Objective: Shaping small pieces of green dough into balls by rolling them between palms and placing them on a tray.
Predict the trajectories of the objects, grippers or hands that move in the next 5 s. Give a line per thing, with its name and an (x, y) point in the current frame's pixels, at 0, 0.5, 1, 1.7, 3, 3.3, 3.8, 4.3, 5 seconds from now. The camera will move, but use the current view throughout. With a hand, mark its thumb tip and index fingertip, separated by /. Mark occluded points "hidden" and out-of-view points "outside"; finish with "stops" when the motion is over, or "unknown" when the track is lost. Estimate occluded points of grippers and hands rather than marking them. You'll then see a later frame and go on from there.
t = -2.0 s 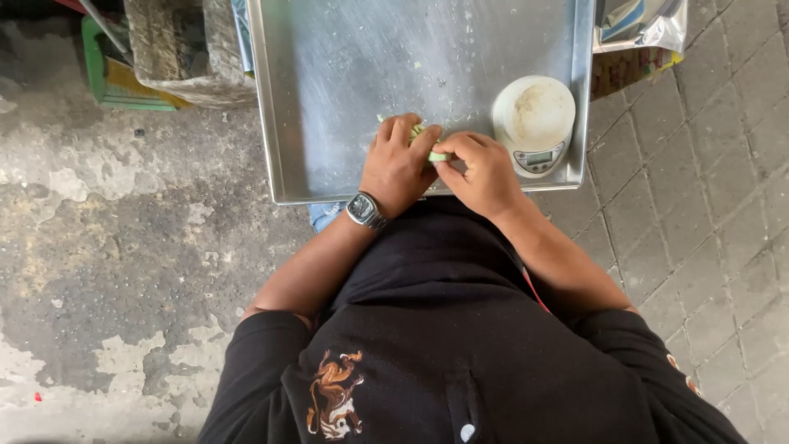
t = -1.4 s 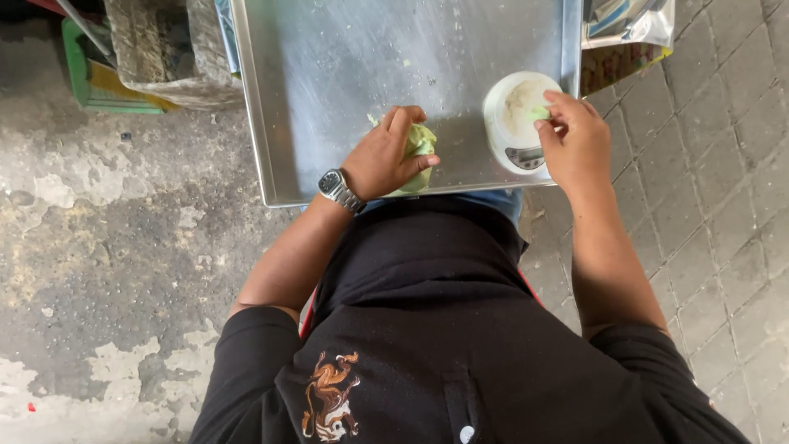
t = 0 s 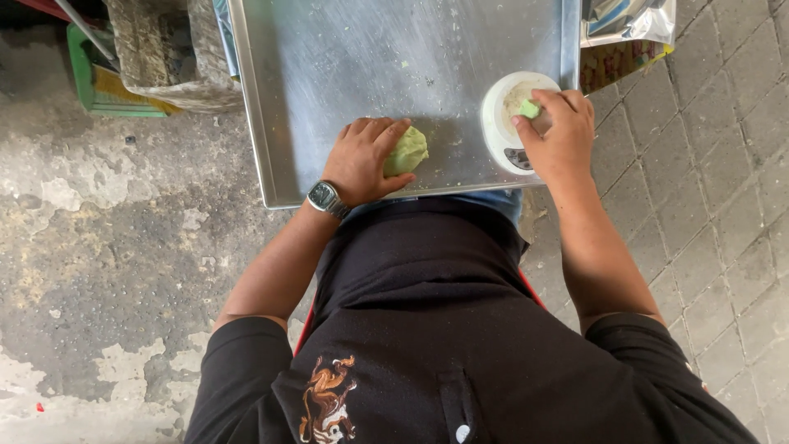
large lump of green dough: (406, 150) (410, 146) (409, 150) (391, 162) (353, 162) stops
small piece of green dough: (529, 109) (462, 133) (448, 148) (534, 111) (446, 147) (437, 141) (442, 138) (444, 140) (438, 130)
left hand: (411, 178)/(407, 121) (421, 171)/(406, 115) (422, 176)/(406, 121) (389, 188)/(393, 140) (443, 157)/(450, 132) (440, 145)/(441, 133) (438, 142)/(439, 130) (443, 150)/(447, 130) (439, 145)/(432, 118)
right hand: (518, 120)/(536, 96) (469, 135)/(466, 126) (437, 155)/(444, 134) (532, 118)/(542, 108) (456, 149)/(460, 136) (446, 149)/(446, 134) (437, 150)/(448, 119) (450, 145)/(456, 130) (444, 125)/(447, 118)

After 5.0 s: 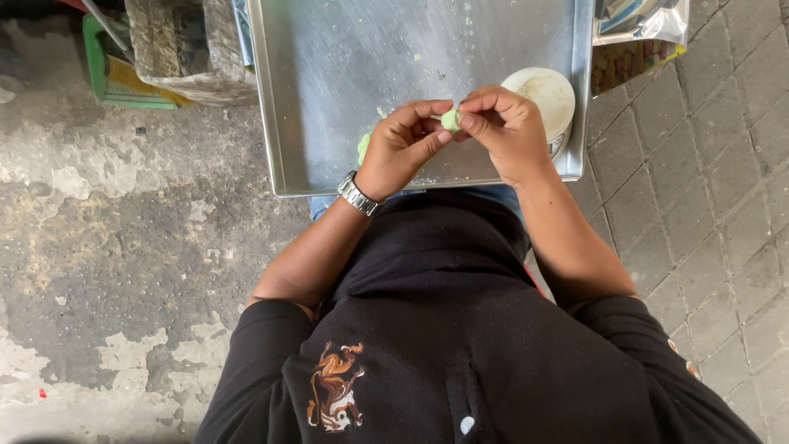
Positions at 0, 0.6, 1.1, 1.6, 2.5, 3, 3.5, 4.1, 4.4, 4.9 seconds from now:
small piece of green dough: (451, 120) (442, 117) (421, 110) (419, 110) (446, 124) (455, 129) (449, 128) (438, 126) (436, 128) (460, 137)
left hand: (452, 135)/(446, 108) (448, 131)/(443, 101) (422, 121)/(418, 98) (419, 118)/(420, 101) (448, 136)/(445, 105) (445, 134)/(446, 123) (447, 134)/(445, 118) (442, 136)/(444, 112) (437, 144)/(438, 111) (448, 148)/(453, 126)
right hand: (458, 114)/(461, 109) (450, 116)/(453, 104) (422, 152)/(422, 143) (440, 130)/(438, 121) (450, 130)/(455, 112) (459, 131)/(462, 119) (457, 128)/(457, 120) (490, 224)/(491, 208) (520, 169)/(528, 152) (470, 145)/(475, 125)

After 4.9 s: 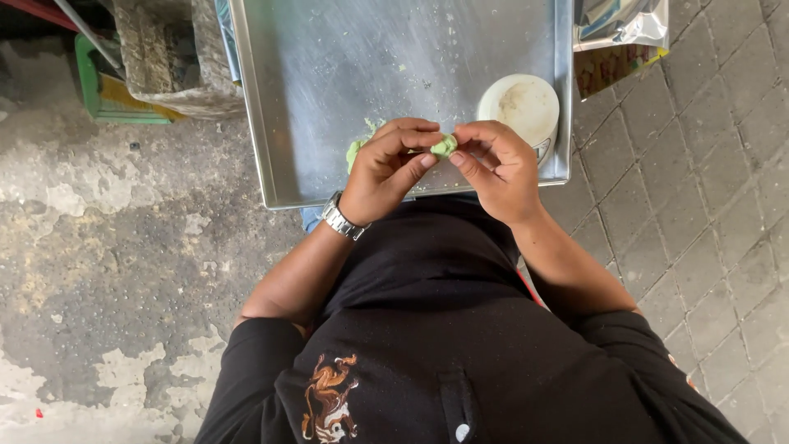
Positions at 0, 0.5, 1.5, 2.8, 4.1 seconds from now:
small piece of green dough: (444, 146) (437, 145) (428, 142) (440, 169) (419, 145)
left hand: (432, 157)/(437, 135) (434, 159)/(436, 130) (420, 142)/(425, 125) (438, 154)/(433, 181) (416, 151)/(422, 136)
right hand: (454, 153)/(459, 133) (444, 154)/(447, 132) (436, 151)/(440, 131) (424, 178)/(430, 142) (427, 158)/(424, 146)

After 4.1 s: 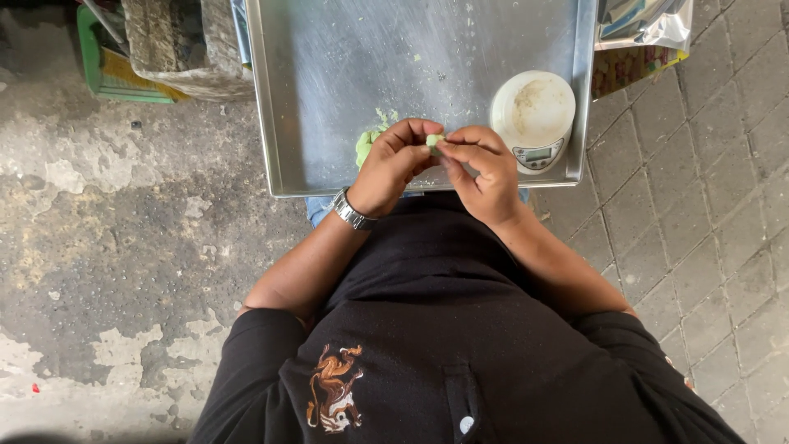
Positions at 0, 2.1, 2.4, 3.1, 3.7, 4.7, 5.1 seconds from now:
left hand: (431, 146)/(437, 131) (480, 116)/(479, 127) (497, 114)/(495, 131) (500, 115)/(499, 125) (503, 120)/(502, 130) (516, 109)/(498, 113) (507, 114)/(492, 114)
right hand: (442, 154)/(439, 141) (415, 180)/(424, 147) (409, 178)/(423, 146) (412, 174)/(425, 141) (415, 175)/(428, 143) (416, 194)/(445, 154) (413, 183)/(438, 150)

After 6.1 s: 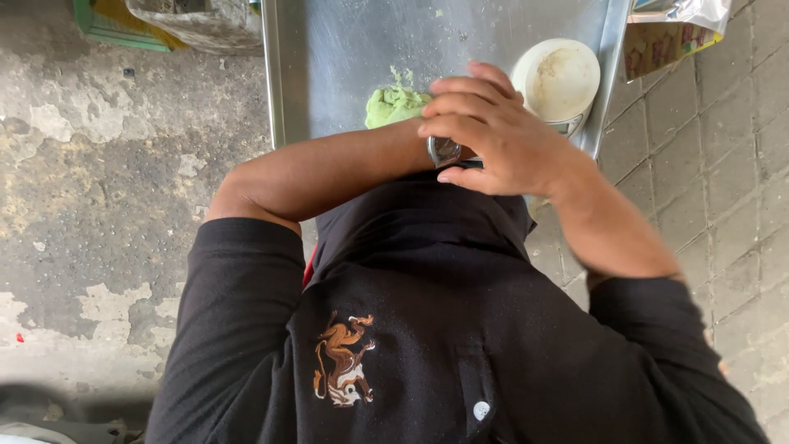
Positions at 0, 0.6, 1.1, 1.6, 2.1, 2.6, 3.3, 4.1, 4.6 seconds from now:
left hand: (460, 64)/(500, 61) (471, 93)/(483, 88) (496, 90)/(495, 90) (513, 97)/(501, 111) (510, 91)/(506, 100) (526, 95)/(511, 96) (523, 52)/(521, 42) (522, 49)/(523, 52) (531, 53)/(531, 53)
right hand: (436, 179)/(425, 131) (445, 177)/(429, 154) (446, 169)/(428, 126) (495, 140)/(520, 65) (490, 131)/(506, 88) (442, 157)/(469, 116) (447, 145)/(479, 124) (448, 156)/(481, 134) (448, 158)/(479, 137)

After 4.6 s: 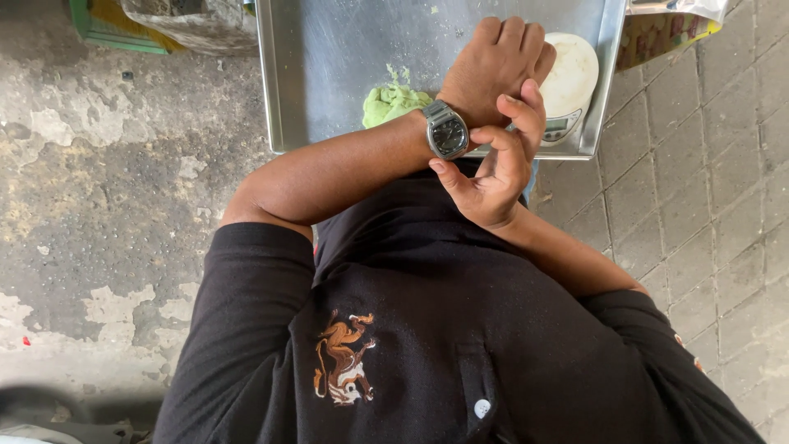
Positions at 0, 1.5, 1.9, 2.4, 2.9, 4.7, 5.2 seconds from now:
left hand: (523, 54)/(523, 53) (515, 79)/(507, 80) (521, 81)/(511, 79) (503, 87)/(508, 87) (530, 91)/(521, 92) (529, 97)/(520, 100) (521, 92)/(517, 101)
right hand: (440, 162)/(471, 140) (430, 153)/(450, 115) (430, 154)/(450, 113) (503, 143)/(513, 106) (438, 160)/(462, 120) (424, 149)/(445, 112) (420, 153)/(444, 109)

